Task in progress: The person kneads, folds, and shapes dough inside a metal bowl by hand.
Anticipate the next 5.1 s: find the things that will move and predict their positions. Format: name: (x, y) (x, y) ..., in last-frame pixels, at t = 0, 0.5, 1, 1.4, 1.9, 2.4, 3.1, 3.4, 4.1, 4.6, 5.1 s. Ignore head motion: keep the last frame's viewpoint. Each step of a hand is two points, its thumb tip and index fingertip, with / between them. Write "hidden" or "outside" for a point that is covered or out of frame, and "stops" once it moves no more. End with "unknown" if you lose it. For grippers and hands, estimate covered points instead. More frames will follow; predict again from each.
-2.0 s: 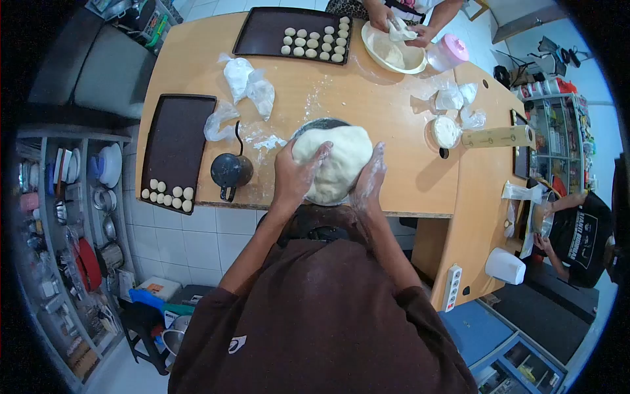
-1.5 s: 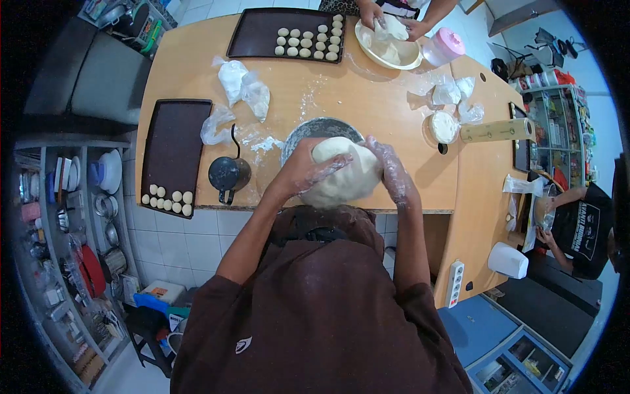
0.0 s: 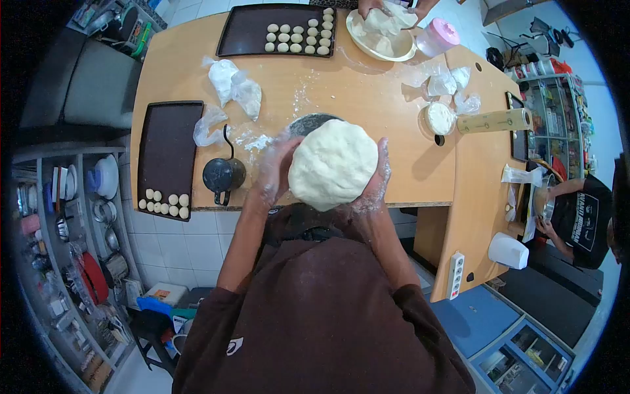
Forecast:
large lump of white dough: (333, 164) (315, 176) (341, 157) (325, 172) (334, 176) (337, 164) (333, 158) (337, 172) (344, 170) (340, 168) (356, 180)
left hand: (284, 129)/(317, 138) (319, 150)/(321, 151) (294, 138)/(307, 133) (316, 149)/(327, 153) (346, 164)/(332, 154) (311, 123)/(322, 134) (328, 144)/(328, 137) (343, 168)/(338, 164) (352, 149)/(333, 153) (318, 138)/(318, 122) (367, 166)/(352, 165)
right hand: (384, 139)/(342, 130) (361, 136)/(326, 144) (393, 130)/(361, 123) (403, 132)/(360, 129) (355, 151)/(348, 161) (402, 138)/(367, 133) (354, 145)/(342, 137) (364, 143)/(352, 143) (372, 142)/(348, 141) (370, 147)/(365, 157) (416, 132)/(365, 117)

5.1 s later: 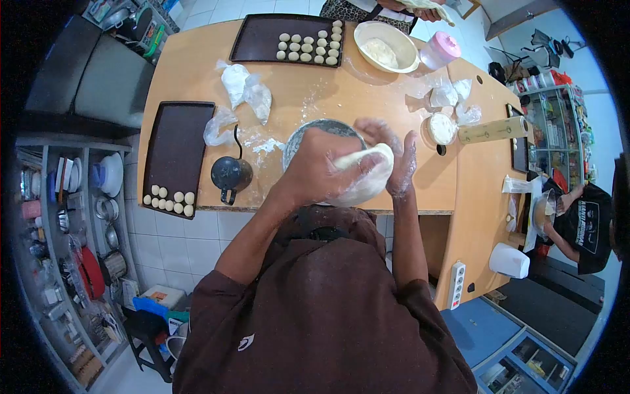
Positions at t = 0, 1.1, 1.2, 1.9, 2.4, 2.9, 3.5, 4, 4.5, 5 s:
large lump of white dough: (362, 174) (342, 161) (338, 157) (342, 158) (329, 170) (359, 170) (331, 155) (324, 165) stops
left hand: (373, 157)/(358, 157) (354, 142)/(333, 155) (339, 134)/(322, 145) (353, 129)/(333, 145) (342, 170)/(324, 157) (366, 163)/(349, 164) (306, 182)/(298, 172) (318, 182)/(312, 175) (315, 191)/(310, 179) (319, 184)/(316, 174)
right hand: (418, 132)/(371, 119) (390, 135)/(359, 134) (370, 140)/(362, 132) (388, 111)/(339, 123) (343, 143)/(342, 150) (412, 141)/(363, 143) (346, 185)/(359, 178) (330, 176)/(340, 175) (325, 176)/(333, 174) (326, 166)/(331, 167)

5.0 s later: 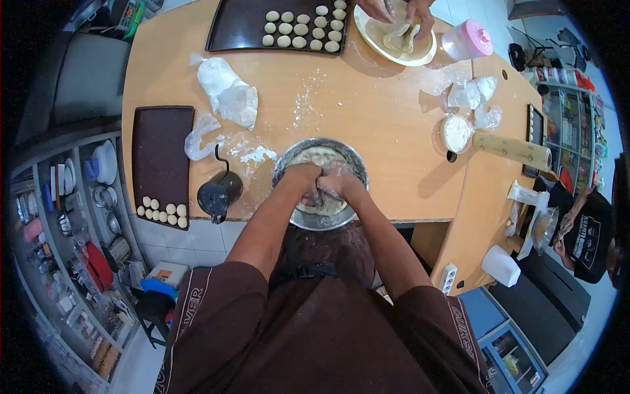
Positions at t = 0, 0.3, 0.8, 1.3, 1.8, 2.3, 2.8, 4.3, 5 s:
large lump of white dough: (321, 178) (319, 178) (313, 181) (311, 179) (311, 174) (312, 185) (307, 180) (295, 187) (299, 179)
left hand: (313, 202)/(310, 189) (316, 201)/(313, 182) (313, 196)/(307, 200) (321, 167)/(308, 162) (328, 163)/(310, 158) (308, 181)/(298, 180) (275, 168)/(273, 158) (266, 171)/(274, 166) (271, 172)/(270, 171)
right hand: (321, 183)/(327, 178) (320, 181)/(325, 180) (335, 198)/(338, 193) (323, 191)/(334, 194) (315, 199)/(327, 188) (327, 191)/(345, 167) (315, 187)/(340, 165) (284, 178)/(299, 163) (279, 162)/(297, 153)

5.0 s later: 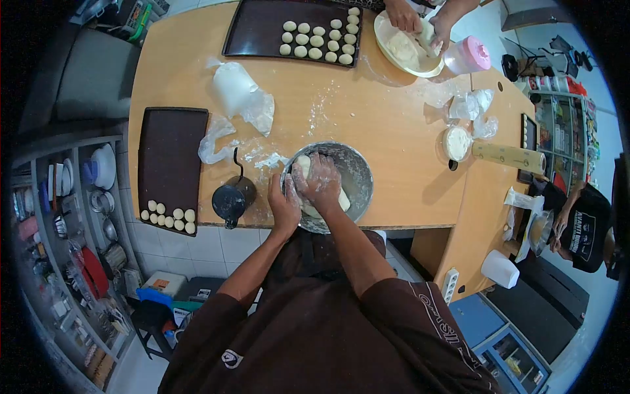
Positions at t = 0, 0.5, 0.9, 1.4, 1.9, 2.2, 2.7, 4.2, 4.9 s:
large lump of white dough: (315, 185) (314, 190) (315, 191) (316, 196) (330, 203) (321, 209) (338, 217) (317, 213) (335, 206)
left hand: (289, 177)/(287, 176) (289, 178)/(283, 172) (288, 180)/(285, 183) (288, 178)/(285, 179) (317, 187)/(311, 178) (317, 174)/(318, 175) (340, 199)/(341, 178) (311, 177)/(316, 175) (301, 175)/(324, 181)
right hand: (297, 168)/(313, 160) (313, 170)/(319, 161) (309, 205)/(336, 179) (312, 209)/(333, 181) (326, 219)/(343, 190) (321, 221)/(342, 195) (346, 180)/(347, 187) (323, 229)/(332, 206) (360, 190)/(342, 185)

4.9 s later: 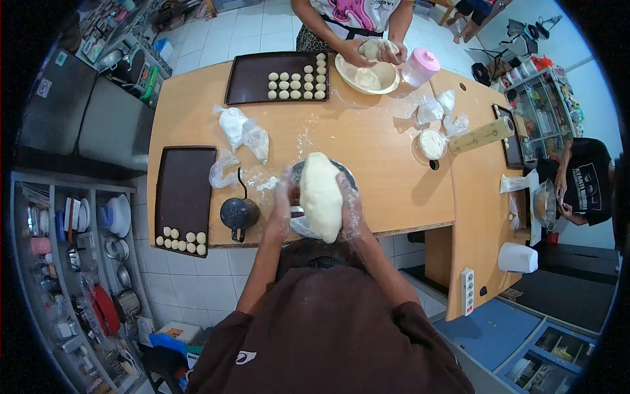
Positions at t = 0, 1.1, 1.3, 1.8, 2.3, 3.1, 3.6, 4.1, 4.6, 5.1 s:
large lump of white dough: (321, 196) (341, 190) (336, 184) (321, 215) (312, 190) (314, 197) (322, 199) (337, 200) (351, 186) (333, 199)
left hand: (287, 169)/(309, 179) (314, 204)/(316, 183) (315, 185)/(314, 180) (311, 188)/(310, 192) (296, 169)/(304, 169) (311, 169)/(311, 179) (303, 179)/(309, 177) (344, 210)/(335, 192) (345, 222)/(335, 187) (323, 198)/(327, 191)
right hand: (337, 176)/(325, 181) (379, 153)/(355, 155) (388, 152)/(362, 152) (326, 197)/(328, 192) (332, 178)/(337, 177) (331, 179)/(329, 175) (347, 162)/(339, 183) (347, 153)/(337, 172) (374, 121)/(374, 138) (377, 147)/(333, 159)

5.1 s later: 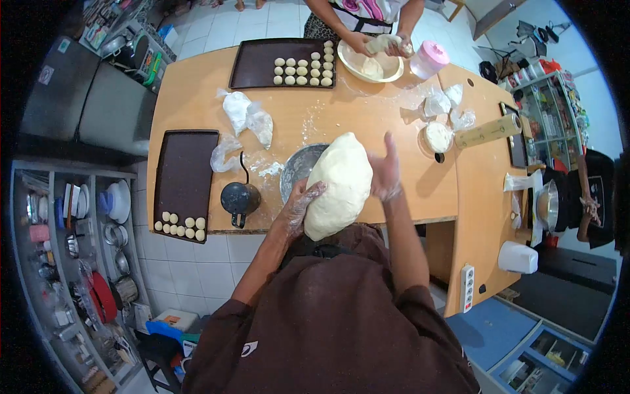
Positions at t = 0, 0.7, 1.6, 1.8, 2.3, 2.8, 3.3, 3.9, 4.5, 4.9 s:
large lump of white dough: (339, 185) (343, 175) (327, 198) (320, 194) (339, 197) (337, 205) (330, 192) (330, 197) (325, 194) (322, 190)
left hand: (328, 183)/(332, 176) (334, 191)/(343, 183) (286, 174)/(326, 176) (294, 170)/(321, 170) (337, 206)/(320, 165) (335, 208)/(311, 166) (320, 169)/(318, 170) (312, 162)/(323, 168) (318, 161)/(318, 178) (312, 157)/(309, 173)
right hand: (385, 134)/(339, 145) (356, 153)/(344, 145) (328, 215)/(328, 165) (317, 246)/(316, 175) (358, 177)/(348, 155) (327, 190)/(329, 178) (321, 162)/(334, 164) (325, 196)/(336, 164) (326, 174)/(323, 175) (345, 158)/(339, 159)

